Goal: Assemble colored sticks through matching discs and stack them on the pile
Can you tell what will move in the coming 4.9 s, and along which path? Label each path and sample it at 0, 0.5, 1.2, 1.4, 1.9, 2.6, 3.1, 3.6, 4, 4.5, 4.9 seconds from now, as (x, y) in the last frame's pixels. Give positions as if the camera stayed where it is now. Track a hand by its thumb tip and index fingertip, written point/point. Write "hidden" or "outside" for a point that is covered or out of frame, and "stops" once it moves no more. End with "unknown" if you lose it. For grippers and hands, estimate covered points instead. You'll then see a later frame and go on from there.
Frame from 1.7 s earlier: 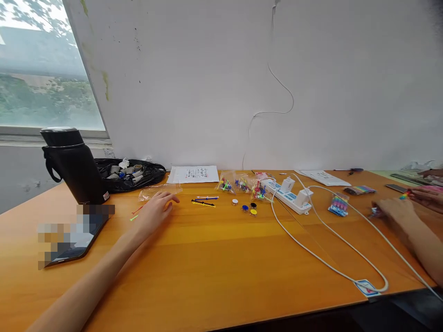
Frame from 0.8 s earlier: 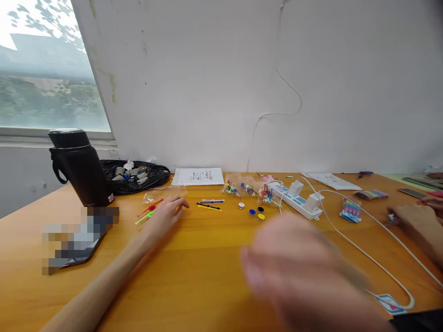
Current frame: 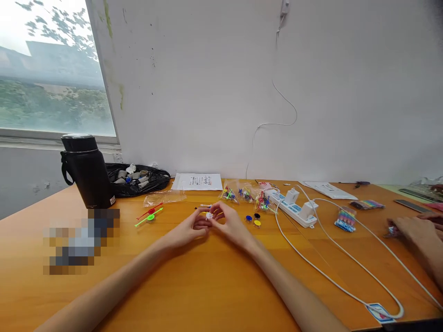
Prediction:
white disc: (209, 216) (206, 222) (205, 220) (204, 220) (201, 214) (198, 211) stops
white stick: (207, 205) (207, 205) (218, 209) (219, 209) (217, 201) (198, 214) (200, 212) stops
left hand: (210, 228)/(213, 212) (210, 227)/(212, 223) (210, 225)/(212, 221) (210, 224)/(212, 221) (204, 215)/(207, 211) (202, 213)/(204, 206) stops
right hand: (211, 217)/(210, 212) (223, 213)/(219, 204) (231, 211)/(230, 211) (232, 213)/(230, 212) (219, 206)/(223, 209) (210, 215)/(211, 214) (211, 215)/(212, 214) (209, 216)/(209, 217) (207, 219)/(207, 218) stops

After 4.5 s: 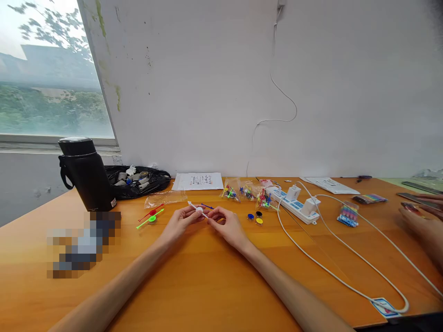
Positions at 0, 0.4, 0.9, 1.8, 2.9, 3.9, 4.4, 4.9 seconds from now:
white disc: (199, 210) (199, 210) (196, 208) (175, 200) hidden hidden (167, 212) (167, 212)
white stick: (199, 210) (199, 210) (197, 209) (175, 201) (173, 207) (166, 211) stops
black disc: (259, 214) (259, 214) (259, 214) (259, 214) (259, 214) (257, 210) (229, 207) (206, 221)
left hand: (203, 211)/(208, 208) (203, 211)/(207, 207) (199, 208)/(199, 202) (181, 198)/(178, 198) (173, 208)/(170, 211) (193, 215)/(190, 226) (199, 214)/(202, 217) (205, 221)/(208, 216)
right hand: (208, 219)/(208, 218) (208, 219)/(208, 219) (205, 229)/(202, 230) (211, 226)/(206, 229) (211, 226)/(206, 230) (257, 211)/(255, 210) (228, 207)/(224, 208) (205, 225)/(204, 221)

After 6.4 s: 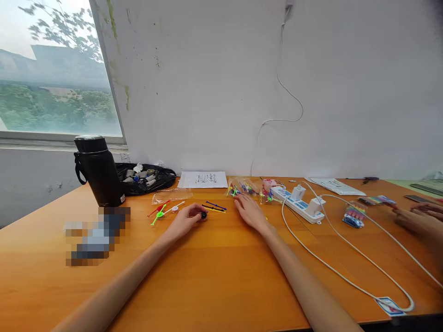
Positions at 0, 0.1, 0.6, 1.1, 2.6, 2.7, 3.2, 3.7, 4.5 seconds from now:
black disc: (204, 215) (204, 215) (203, 213) (204, 215) (211, 208) (210, 208) (207, 209) (211, 214) (182, 203)
black stick: (213, 207) (213, 207) (213, 207) (220, 206) (215, 208) (215, 208) (211, 209) (214, 212) (187, 201)
left hand: (205, 215)/(208, 213) (205, 215)/(207, 213) (204, 214)/(206, 212) (205, 215)/(208, 213) (211, 215)/(213, 205) (212, 214)/(212, 204) (210, 213)/(210, 206) (213, 216)/(214, 213) (189, 203)/(191, 204)
right hand: (237, 201)/(234, 198) (238, 202)/(236, 201) (226, 211)/(219, 209) (231, 211)/(230, 213) (220, 212)/(218, 211) (218, 213)/(217, 212) (217, 215)/(215, 215) (219, 210)/(217, 209) (220, 209)/(215, 207)

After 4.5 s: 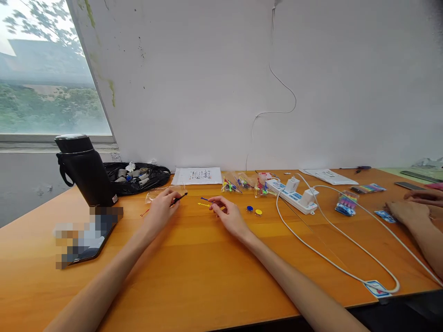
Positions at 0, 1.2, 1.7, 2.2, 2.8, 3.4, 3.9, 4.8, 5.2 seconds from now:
black stick: (179, 198) hidden (168, 202) stops
blue disc: (250, 208) hidden (242, 204) (206, 216) (203, 214) (204, 215) (205, 213) (202, 209) (203, 209)
blue stick: (206, 198) (206, 198) (206, 198) (206, 198) (215, 204) (217, 204) (216, 200) (199, 211) (200, 211)
left hand: (182, 201)/(184, 201) (172, 198)/(173, 198) (197, 210)/(201, 206) (210, 221)/(208, 216) (207, 219)/(206, 215) (208, 220)/(207, 216) (207, 218)/(208, 213) (203, 213)/(205, 204) (205, 213)/(206, 205)
right hand: (213, 205)/(209, 203) (236, 201)/(233, 200) (244, 210)/(239, 207) (213, 218)/(206, 213) (228, 208)/(226, 206) (227, 207)/(226, 207) (226, 205)/(225, 206) (212, 211)/(210, 211) (212, 208)/(212, 206)

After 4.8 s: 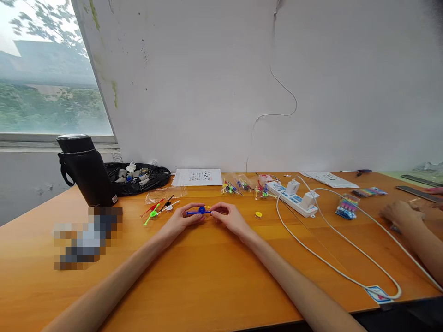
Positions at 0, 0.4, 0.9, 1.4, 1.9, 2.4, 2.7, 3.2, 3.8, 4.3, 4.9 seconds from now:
blue disc: (201, 209) (202, 210) (202, 205) (205, 211) (205, 214) (190, 198) (164, 189) hidden hidden (147, 206) (147, 206)
blue stick: (199, 212) (200, 211) (199, 205) (207, 211) (208, 211) (191, 196) (165, 187) (151, 199) (149, 202) (146, 206) (146, 206)
yellow disc: (258, 214) (258, 214) (258, 214) (258, 214) (258, 214) (258, 214) (258, 214) (258, 214) (258, 214) (247, 212) (199, 212)
left hand: (203, 214)/(204, 205) (205, 214)/(206, 206) (203, 208)/(204, 202) (207, 215)/(208, 210) (207, 217)/(209, 213) (193, 201)/(192, 198) (168, 190)/(164, 193) (151, 203)/(148, 205) (162, 191)/(159, 198) (196, 210)/(199, 215) (204, 215)/(205, 210)
right hand: (211, 212)/(210, 212) (212, 209)/(211, 207) (211, 211)/(207, 211) (213, 205)/(210, 206) (216, 202)/(211, 203) (217, 204)/(212, 207) (215, 207)/(210, 211) (214, 208)/(209, 212) (224, 202)/(226, 212) (245, 215)/(243, 209) (216, 215)/(209, 207)

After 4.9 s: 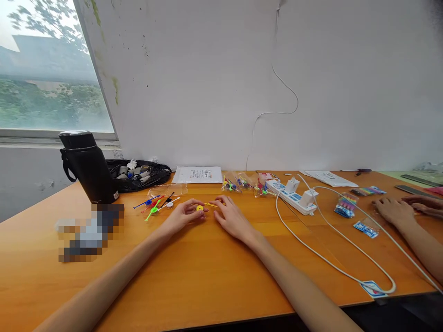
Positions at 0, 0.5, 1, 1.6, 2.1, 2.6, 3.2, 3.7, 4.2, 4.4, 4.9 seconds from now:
yellow disc: (199, 208) (201, 210) (205, 217) (197, 202) (200, 204) (201, 208) (199, 202) (199, 204) (196, 199) (186, 192) (151, 184)
yellow stick: (210, 205) (210, 204) (208, 209) (204, 214) (210, 210) (203, 196) (200, 204) (201, 206) (196, 199) (186, 194) (151, 184)
left hand: (204, 211)/(206, 207) (205, 212)/(206, 208) (210, 221)/(212, 215) (203, 206)/(203, 201) (204, 207)/(205, 203) (205, 209)/(208, 207) (203, 207)/(206, 200) (204, 206)/(206, 201) (198, 198)/(198, 196) (189, 192)/(190, 192) (153, 181)/(155, 181)
right hand: (216, 212)/(210, 204) (221, 210)/(219, 210) (212, 213)/(213, 213) (213, 213)/(213, 213) (220, 209)/(217, 211) (214, 204)/(212, 200) (209, 208)/(209, 206) (210, 207)/(209, 206) (198, 227)/(197, 227) stops

